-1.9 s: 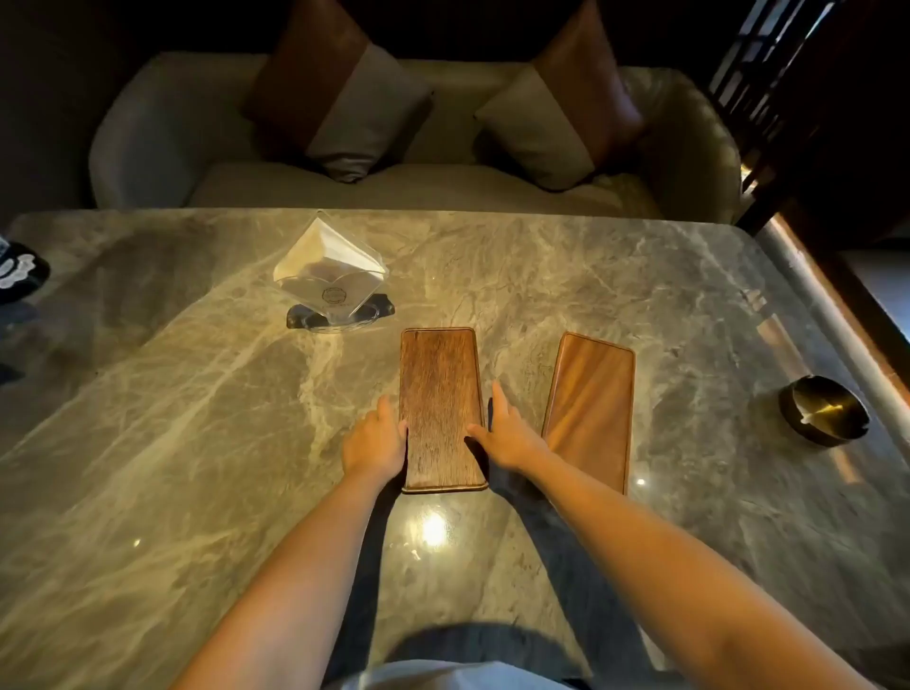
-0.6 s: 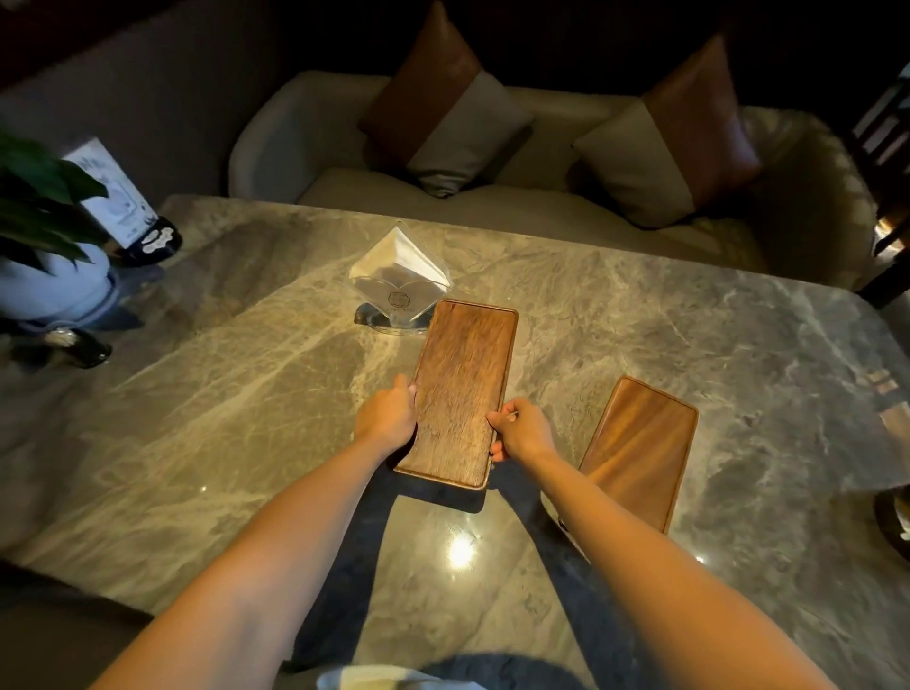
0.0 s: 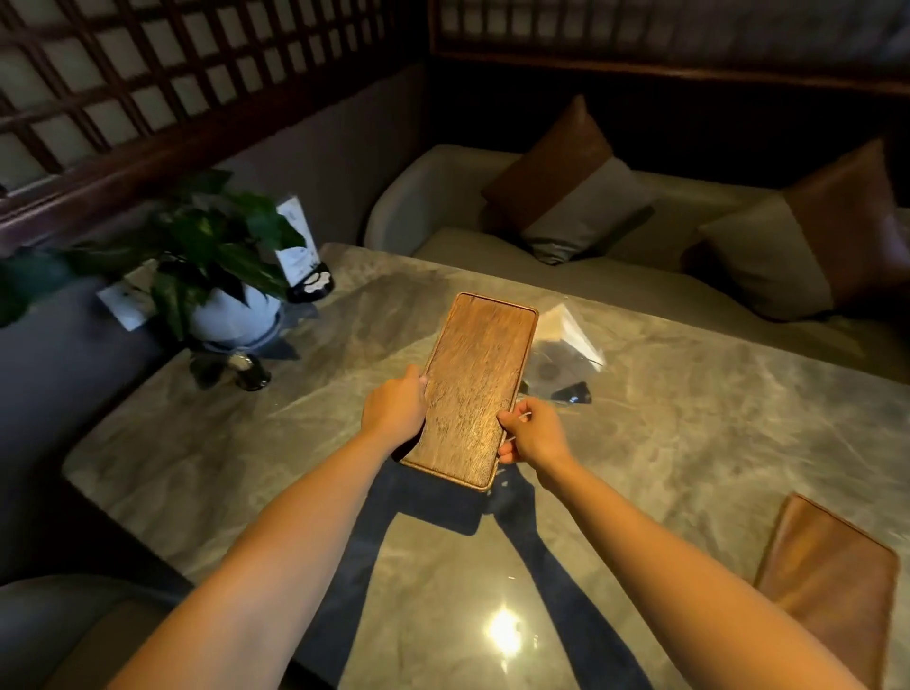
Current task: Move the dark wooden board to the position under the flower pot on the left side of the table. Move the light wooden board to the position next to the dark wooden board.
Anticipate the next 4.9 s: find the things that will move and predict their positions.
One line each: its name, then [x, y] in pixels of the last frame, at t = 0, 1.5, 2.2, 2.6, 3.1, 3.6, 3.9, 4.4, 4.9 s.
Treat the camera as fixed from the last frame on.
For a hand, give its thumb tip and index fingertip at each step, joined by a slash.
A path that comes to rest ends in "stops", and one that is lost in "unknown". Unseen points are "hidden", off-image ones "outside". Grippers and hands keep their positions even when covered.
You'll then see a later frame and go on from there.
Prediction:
dark wooden board: [472, 388] [315, 359] [296, 356] stops
light wooden board: [825, 598] [825, 598] [825, 598] [825, 598] [825, 598] [825, 598] [825, 598] [825, 598] [822, 616]
left hand: [421, 373]/[413, 380] [277, 356]/[278, 355] [260, 350]/[259, 349] [256, 344]/[253, 348] [289, 337]/[279, 331] [439, 307]/[429, 267] [588, 341]/[578, 291] [793, 535]/[763, 472] [771, 625]/[726, 608]
right hand: [503, 412]/[507, 416] [341, 373]/[336, 366] [305, 369]/[308, 370] [304, 374]/[305, 370] [310, 335]/[335, 333] [440, 308]/[478, 266] [618, 354]/[674, 310] [883, 557]/outside [872, 553]/[895, 537]

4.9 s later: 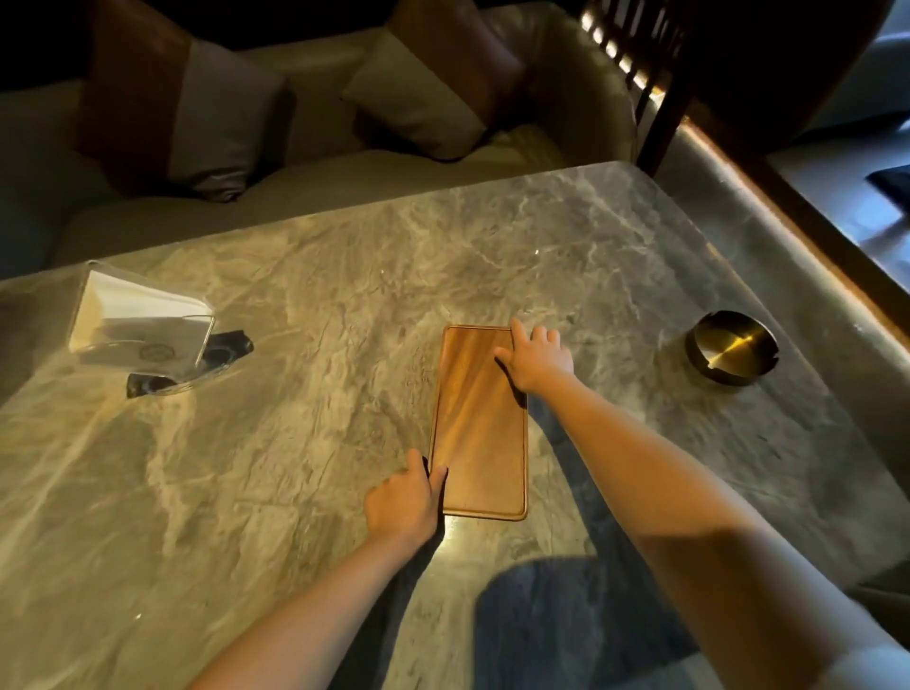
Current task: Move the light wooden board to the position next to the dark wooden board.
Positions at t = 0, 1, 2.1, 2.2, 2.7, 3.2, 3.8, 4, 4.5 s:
light wooden board: [482, 420] [437, 410] outside outside outside outside outside outside outside
left hand: [443, 458]/[419, 465] [359, 442]/[356, 451] outside outside outside outside outside outside outside
right hand: [498, 345]/[516, 318] [482, 342]/[513, 332] outside outside outside outside outside outside outside

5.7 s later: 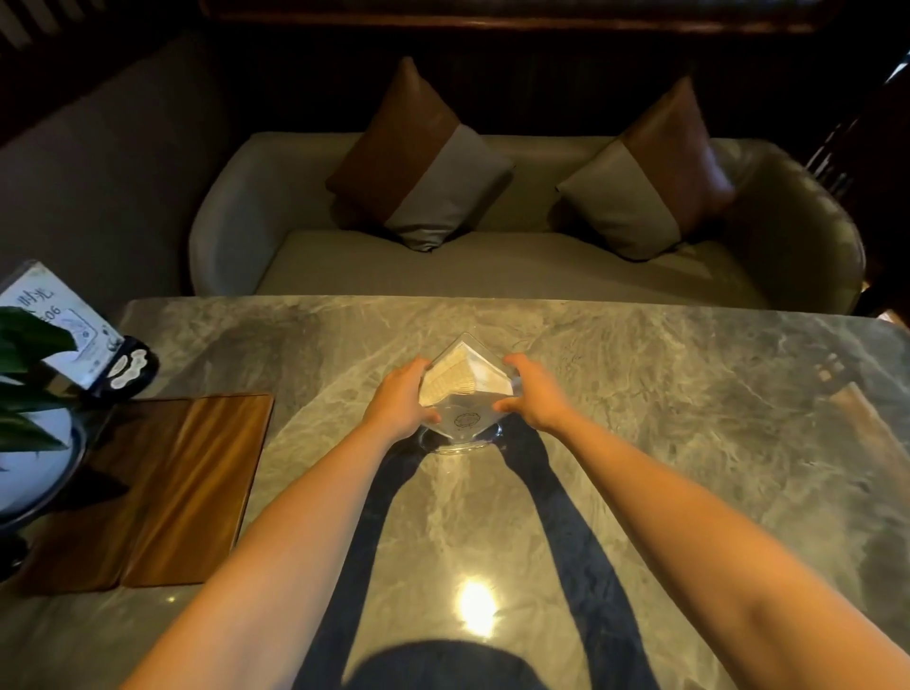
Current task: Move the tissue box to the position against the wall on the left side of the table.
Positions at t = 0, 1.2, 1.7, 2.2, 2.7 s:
clear acrylic tissue holder: [465, 394] outside outside outside outside
left hand: [442, 418]/[432, 368] outside outside outside outside
right hand: [493, 410]/[503, 359] outside outside outside outside

